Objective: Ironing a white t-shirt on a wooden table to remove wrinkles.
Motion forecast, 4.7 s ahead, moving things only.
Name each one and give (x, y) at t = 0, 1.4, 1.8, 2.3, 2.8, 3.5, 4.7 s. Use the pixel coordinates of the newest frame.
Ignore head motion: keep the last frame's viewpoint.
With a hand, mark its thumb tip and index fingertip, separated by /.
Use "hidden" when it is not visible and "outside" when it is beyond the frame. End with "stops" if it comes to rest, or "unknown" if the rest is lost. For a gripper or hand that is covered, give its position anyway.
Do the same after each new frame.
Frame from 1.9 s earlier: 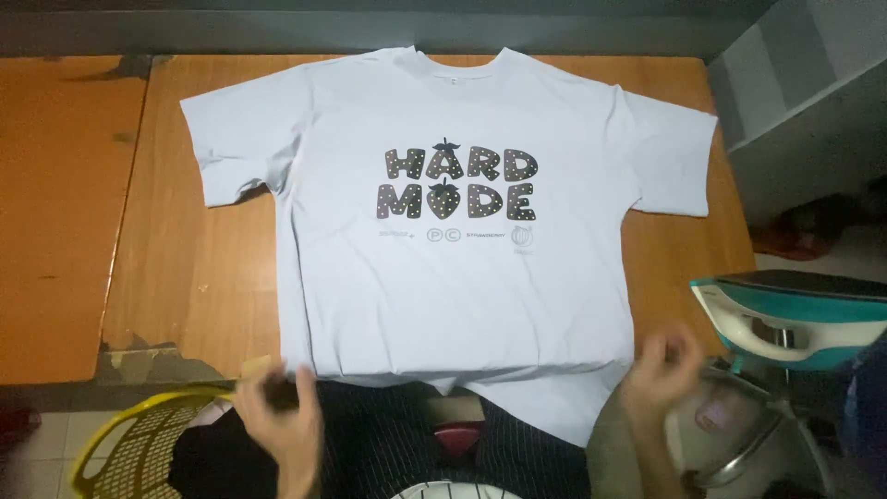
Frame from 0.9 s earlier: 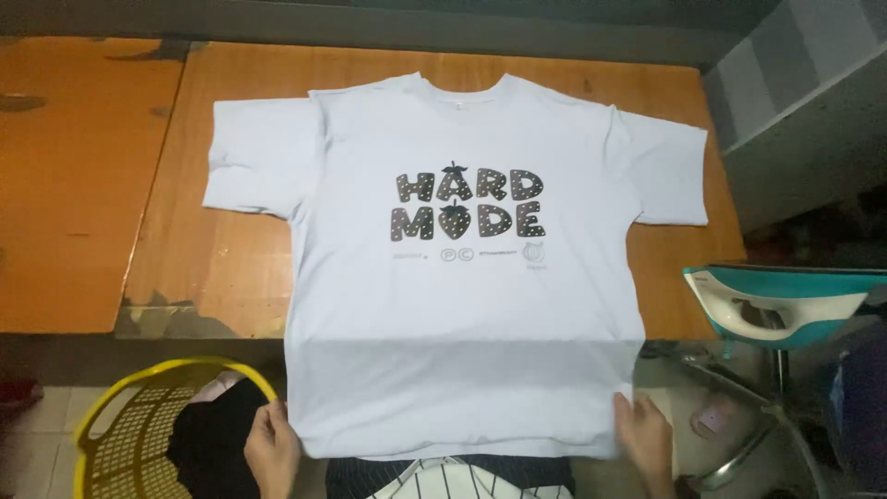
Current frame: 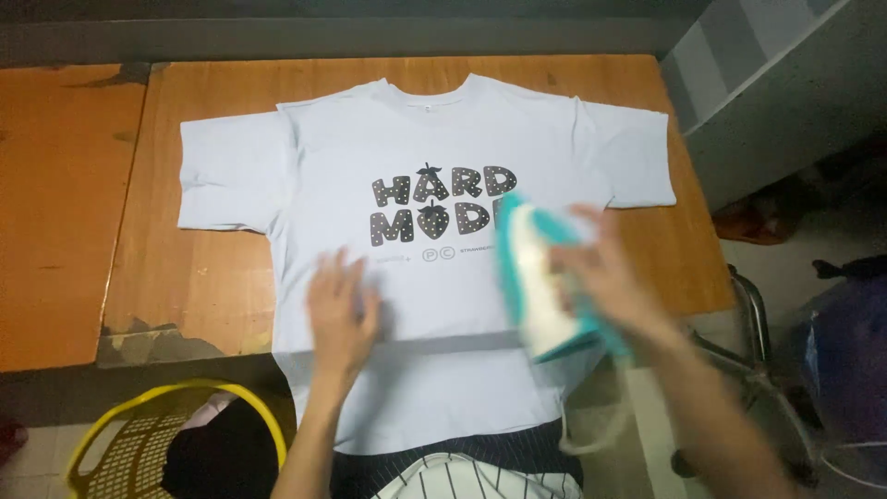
teal and white iron: (547, 280) (631, 256) (554, 243) (547, 206) (520, 283) (425, 285) (368, 297)
left hand: (369, 290)/(362, 261) (418, 265)/(416, 231) (445, 225)/(441, 199) (510, 145)/(517, 129) (503, 145)/(514, 125) (303, 237)/(312, 215) (307, 259)/(311, 238)
right hand: (556, 253)/(571, 210) (643, 212)/(654, 198) (555, 203)/(562, 188) (535, 167)/(547, 149) (510, 267)/(512, 248) (402, 267)/(403, 242) (324, 300)/(326, 272)

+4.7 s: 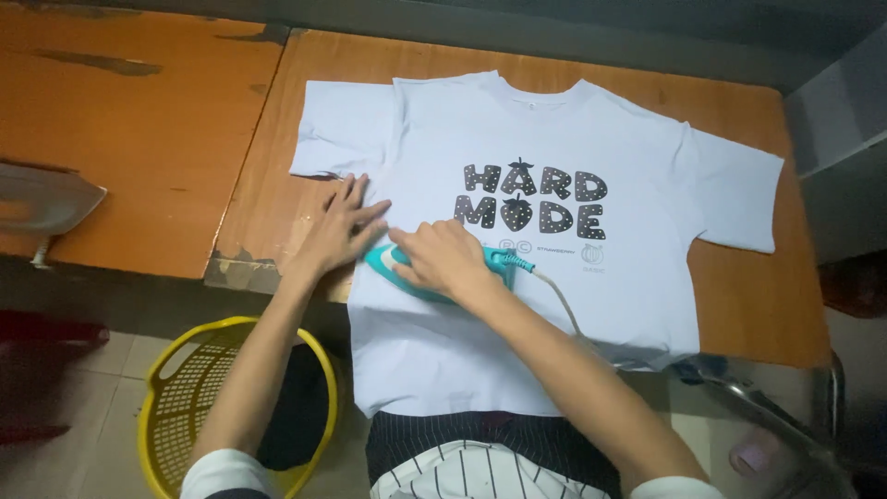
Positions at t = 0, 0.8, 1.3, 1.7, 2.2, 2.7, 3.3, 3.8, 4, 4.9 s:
teal and white iron: (437, 270) (425, 288) (423, 289) (423, 288) (461, 310) (467, 289) (685, 352) (528, 313) (575, 340) (667, 307)
left hand: (385, 225)/(391, 207) (366, 222)/(377, 202) (365, 221)/(378, 201) (364, 221)/(377, 202) (365, 225)/(376, 197) (377, 271)/(386, 240) (372, 276)/(379, 245) (430, 273)/(427, 239) (426, 272)/(416, 237) (428, 263)/(417, 227)
right hand: (396, 265)/(401, 240) (390, 297)/(387, 263) (384, 295)/(389, 260) (383, 289)/(384, 252) (436, 308)/(468, 299) (452, 261)/(455, 263) (688, 321)/(681, 350) (521, 300)/(520, 303) (576, 335)/(574, 349) (669, 262)/(667, 292)

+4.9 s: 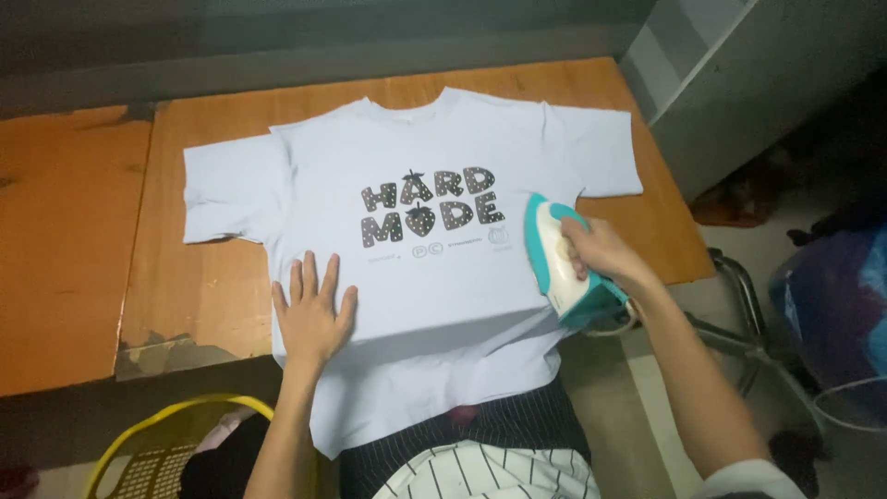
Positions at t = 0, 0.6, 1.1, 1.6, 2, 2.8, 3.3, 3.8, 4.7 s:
white printed t-shirt: (427, 255) (427, 255) (427, 255) (427, 255) (427, 255) (431, 273) (431, 263) stops
teal and white iron: (565, 263) (594, 256) (701, 223) (702, 227) (721, 337) (721, 337) (721, 337) (721, 337) (643, 279)
left hand: (355, 289)/(336, 259) (355, 288)/(336, 259) (353, 289)/(334, 256) (356, 291)/(335, 263) (349, 291)/(345, 263) (340, 244)/(333, 215) (321, 381)/(315, 345) (310, 413)/(301, 372) (389, 370)/(383, 353)
right hand: (562, 225)/(569, 251) (594, 218)/(599, 253) (703, 237)/(711, 246) (686, 238)/(692, 240) (546, 260)/(544, 235) (528, 198)/(527, 178) (578, 321)/(580, 290) (591, 365)/(615, 319) (665, 232)/(664, 250)

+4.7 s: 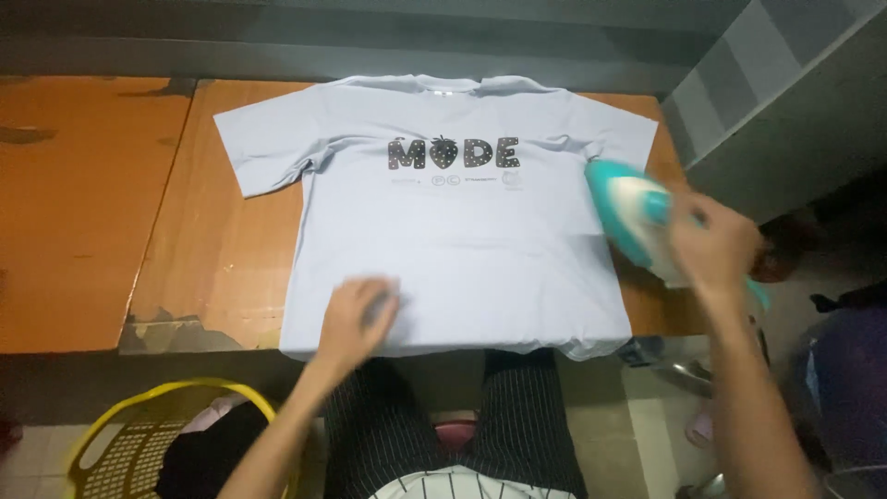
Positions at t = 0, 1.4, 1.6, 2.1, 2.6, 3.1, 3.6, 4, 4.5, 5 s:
teal and white iron: (651, 225) (446, 367) (413, 334) (389, 229) (379, 293) (373, 297) (359, 301) (368, 346) (458, 349) (431, 260)
left hand: (394, 303)/(391, 286) (383, 204)/(387, 175) (336, 259)/(332, 224) (295, 290)/(295, 253) (325, 232)/(330, 209) (312, 229)/(323, 209) (311, 227)/(322, 210) (305, 221)/(317, 207) (363, 276)/(366, 254) (373, 287)/(362, 254)
right hand: (676, 195)/(674, 217) (410, 387)/(443, 374) (383, 295)/(427, 303) (355, 191)/(385, 199) (336, 284)/(371, 283) (326, 277)/(362, 283) (306, 285)/(341, 287) (299, 362)/(335, 355) (446, 347)/(461, 297) (421, 226)/(435, 200)

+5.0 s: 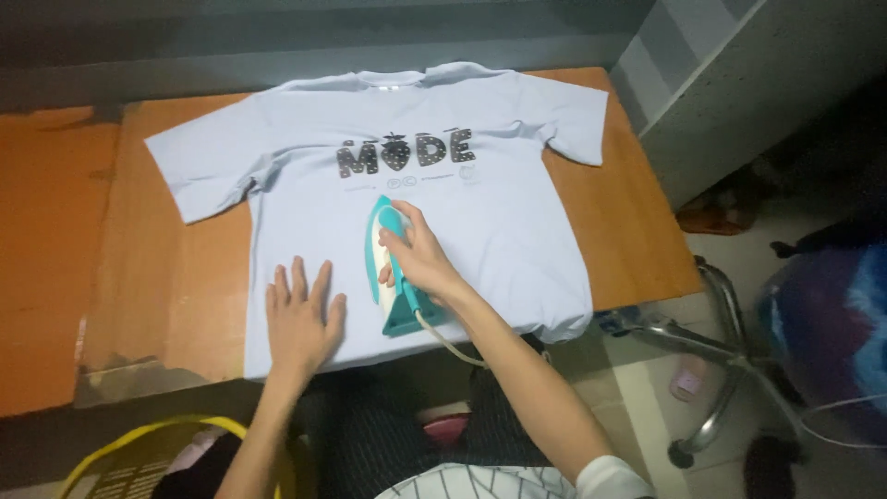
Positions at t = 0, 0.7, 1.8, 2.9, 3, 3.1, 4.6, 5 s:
teal and white iron: (396, 269) (562, 260) (466, 297) (533, 309) (542, 311) (544, 285) (560, 253) (500, 293)
left hand: (343, 299)/(327, 267) (345, 299)/(328, 268) (348, 227)/(342, 201) (401, 276)/(388, 244) (400, 275)/(386, 244) (400, 275)/(386, 244) outside (403, 364)/(418, 332)
right hand: (382, 232)/(394, 202) (575, 224)/(582, 205) (465, 281)/(457, 253) (549, 292)/(547, 266) (560, 293)/(556, 269) (562, 267)/(559, 241) (570, 222)/(564, 202) (503, 274)/(502, 244)

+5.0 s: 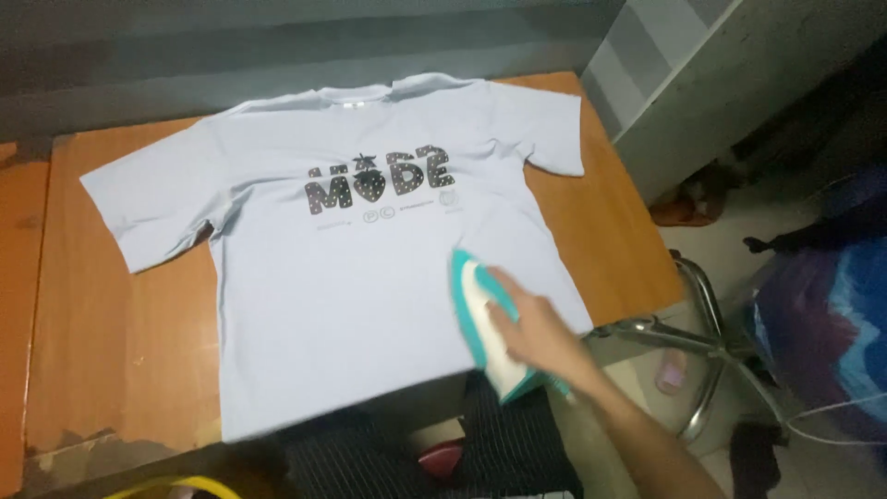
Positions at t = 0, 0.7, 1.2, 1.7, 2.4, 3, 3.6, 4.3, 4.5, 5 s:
white printed t-shirt: (383, 241) (383, 241) (383, 241) (383, 241) (383, 241) (383, 241) (384, 235) (377, 209) (377, 211) (381, 221)
teal and white iron: (491, 324) (418, 298) (386, 314) (399, 332) (551, 292) (678, 249) stops
left hand: (398, 434)/(412, 394) (304, 376)/(265, 346) (310, 370)/(266, 345) (284, 378)/(256, 342) (280, 377)/(251, 343) (285, 379)/(256, 346) (310, 340)/(289, 300) (300, 242)/(277, 210) (286, 266)/(267, 233) (227, 381)/(225, 374)
right hand: (493, 306)/(489, 270) (395, 269)/(389, 253) (357, 308)/(359, 286) (362, 334)/(368, 312) (577, 307)/(582, 279) (696, 265)/(718, 264) (494, 274)/(491, 252) (472, 180)/(474, 162) (512, 203)/(507, 190) (559, 279)/(553, 271)

